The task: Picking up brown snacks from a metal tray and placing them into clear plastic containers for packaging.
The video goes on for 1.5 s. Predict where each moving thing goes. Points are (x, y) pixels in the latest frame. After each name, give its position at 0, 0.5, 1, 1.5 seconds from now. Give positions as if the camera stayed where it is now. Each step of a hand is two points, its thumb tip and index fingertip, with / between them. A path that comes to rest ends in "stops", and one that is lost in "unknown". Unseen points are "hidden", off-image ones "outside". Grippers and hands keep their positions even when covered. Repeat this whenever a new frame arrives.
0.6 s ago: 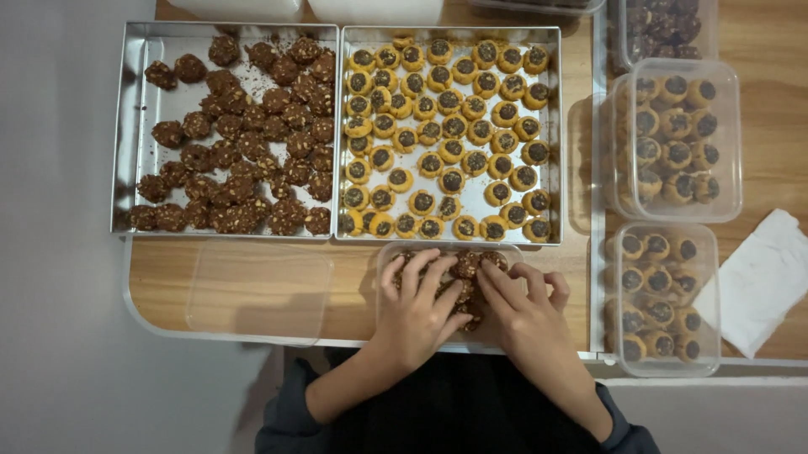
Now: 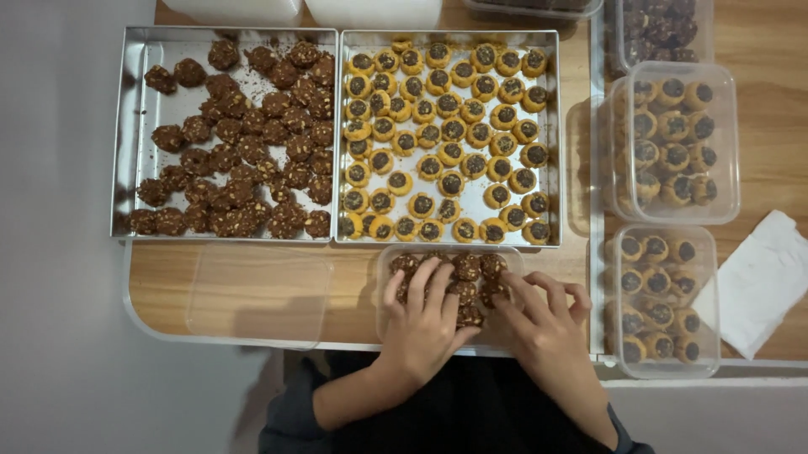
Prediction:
left hand: (480, 326)/(449, 298) (466, 319)/(440, 303) (459, 326)/(442, 307) (472, 329)/(451, 297)
right hand: (511, 313)/(500, 298) (509, 325)/(487, 314) (505, 332)/(481, 315) (485, 299)/(499, 275)

